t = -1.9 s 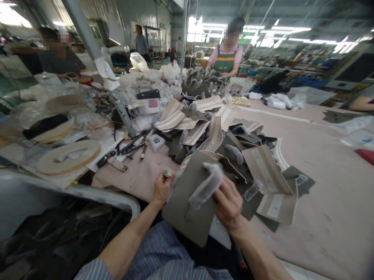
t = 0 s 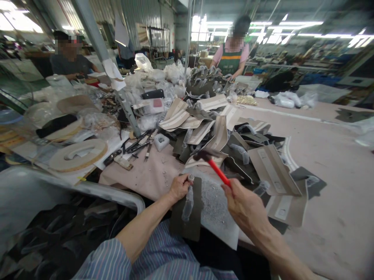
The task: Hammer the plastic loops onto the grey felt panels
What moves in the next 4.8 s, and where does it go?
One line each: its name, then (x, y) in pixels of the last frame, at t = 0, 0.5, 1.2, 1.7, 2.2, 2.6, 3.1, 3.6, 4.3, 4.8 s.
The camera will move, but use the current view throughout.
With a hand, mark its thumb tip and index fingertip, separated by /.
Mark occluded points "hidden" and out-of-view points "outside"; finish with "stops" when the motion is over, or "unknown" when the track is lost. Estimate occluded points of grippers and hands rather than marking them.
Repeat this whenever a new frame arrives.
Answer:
red and black claw hammer: (221, 174) (217, 188) (229, 200) (229, 200) (229, 200) (229, 197) (210, 194) (208, 199) (226, 200) (226, 200)
small metal punch: (191, 179) (191, 179) (171, 161) (189, 175) (186, 178) (188, 179) (190, 182) (189, 185) (175, 168) (172, 177)
grey felt panel with loop: (187, 208) (187, 208) (186, 198) (186, 212) (186, 209) (187, 210) (187, 210) (187, 215) (185, 213) (87, 220)
left hand: (191, 182)/(194, 181) (190, 182)/(194, 182) (178, 163)/(175, 162) (194, 180)/(192, 176) (191, 182)/(190, 181) (190, 183)/(192, 182) (190, 186)/(193, 185) (190, 187)/(193, 185) (180, 170)/(179, 172) (175, 179)/(175, 177)
right hand: (226, 187)/(228, 191) (221, 200)/(223, 207) (196, 191)/(195, 192) (185, 202)/(189, 194) (191, 199)/(195, 192) (227, 202)/(229, 201) (217, 203)/(220, 209) (213, 210)/(219, 218) (194, 201)/(188, 201) (186, 161)/(182, 149)

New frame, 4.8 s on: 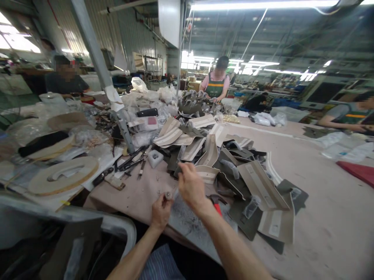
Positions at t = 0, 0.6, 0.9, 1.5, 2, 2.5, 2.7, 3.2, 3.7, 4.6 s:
red and black claw hammer: (218, 208) (218, 208) (218, 208) (216, 203) (220, 206) (211, 187) (269, 169) (218, 213) (220, 219) (221, 219)
small metal punch: (168, 196) (158, 194) (160, 184) (183, 186) (186, 188) (189, 194) (189, 192) (189, 193) (168, 170) (182, 188)
grey felt panel with loop: (205, 173) (192, 171) (186, 215) (186, 219) (187, 218) (186, 224) (186, 220) (185, 222) (180, 203) (183, 223)
left hand: (171, 197)/(170, 196) (163, 194)/(162, 194) (167, 186)/(164, 182) (188, 191)/(187, 190) (190, 193)/(190, 192) (189, 196)/(192, 196) (189, 196)/(192, 196) (189, 197)/(192, 195) (174, 172)/(171, 172) (187, 193)/(185, 192)
right hand: (181, 178)/(177, 166) (204, 181)/(198, 180) (203, 231)/(192, 229) (219, 224)/(214, 217) (219, 220)/(222, 225) (217, 195)/(222, 203) (244, 184)/(239, 185) (220, 219)/(219, 219) (185, 208)/(187, 208) (215, 220)/(222, 218)

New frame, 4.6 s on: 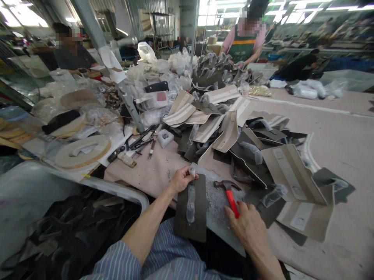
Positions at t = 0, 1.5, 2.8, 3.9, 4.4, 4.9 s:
red and black claw hammer: (234, 206) (211, 189) (245, 198) (245, 198) (243, 186) (247, 193)
small metal punch: (192, 171) (192, 177) hidden (195, 164) (194, 168) (195, 171)
right hand: (227, 206)/(235, 204) (217, 194)/(219, 201) unknown

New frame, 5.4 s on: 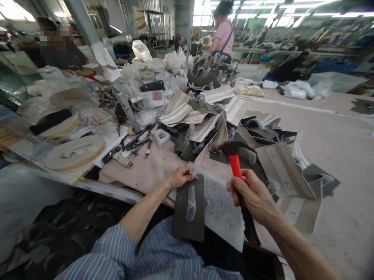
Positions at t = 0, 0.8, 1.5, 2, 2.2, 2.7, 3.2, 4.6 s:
red and black claw hammer: (238, 181) (238, 192) (237, 198) (237, 198) (237, 198) (237, 198) (236, 193) (219, 195)
small metal punch: (192, 172) (193, 177) (191, 167) (178, 163) (186, 170) (190, 170) (194, 174) (197, 181)
left hand: (196, 178)/(196, 177) (193, 181)/(197, 180) (195, 174)/(192, 169) (185, 169)/(181, 164) (191, 173)/(189, 169) (195, 175)/(193, 171) (198, 179)/(198, 178) (197, 184)/(201, 184)

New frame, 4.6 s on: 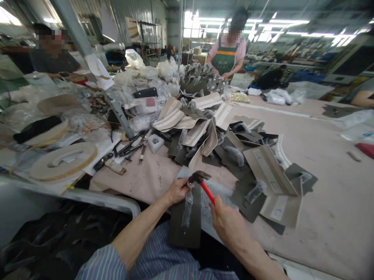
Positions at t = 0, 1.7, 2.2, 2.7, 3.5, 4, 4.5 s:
red and black claw hammer: (210, 196) (220, 209) (220, 209) (222, 204) (224, 183) (213, 186) (222, 192)
small metal punch: (191, 184) (158, 192) (159, 174) (184, 177) (189, 181) stops
grey felt panel with loop: (251, 197) hidden (186, 207) (186, 210) stops
left hand: (190, 187)/(194, 186) (163, 194)/(162, 191) (165, 175)/(162, 171) (188, 181)/(187, 179) (188, 185)/(192, 185) stops

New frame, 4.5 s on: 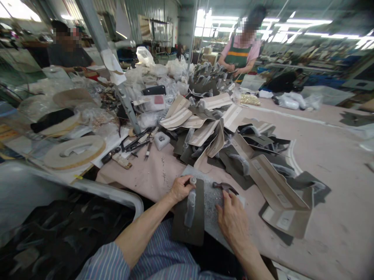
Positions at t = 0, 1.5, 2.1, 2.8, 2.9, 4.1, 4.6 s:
red and black claw hammer: (227, 195) (232, 212) (234, 215) (362, 173) (221, 194) (262, 209) (262, 209)
small metal punch: (192, 181) (195, 175) (197, 176) (199, 179) (198, 180) hidden (184, 176)
grey felt panel with loop: (276, 182) (276, 182) (276, 182) (276, 182) (276, 182) (276, 182) (327, 184)
left hand: (194, 186)/(196, 185) (200, 180)/(198, 178) (199, 183)/(200, 180) stops
right hand: (219, 204)/(220, 194) (195, 203)/(196, 195) (227, 216)/(231, 220) (276, 187)/(261, 184) (228, 197)/(229, 206) unknown

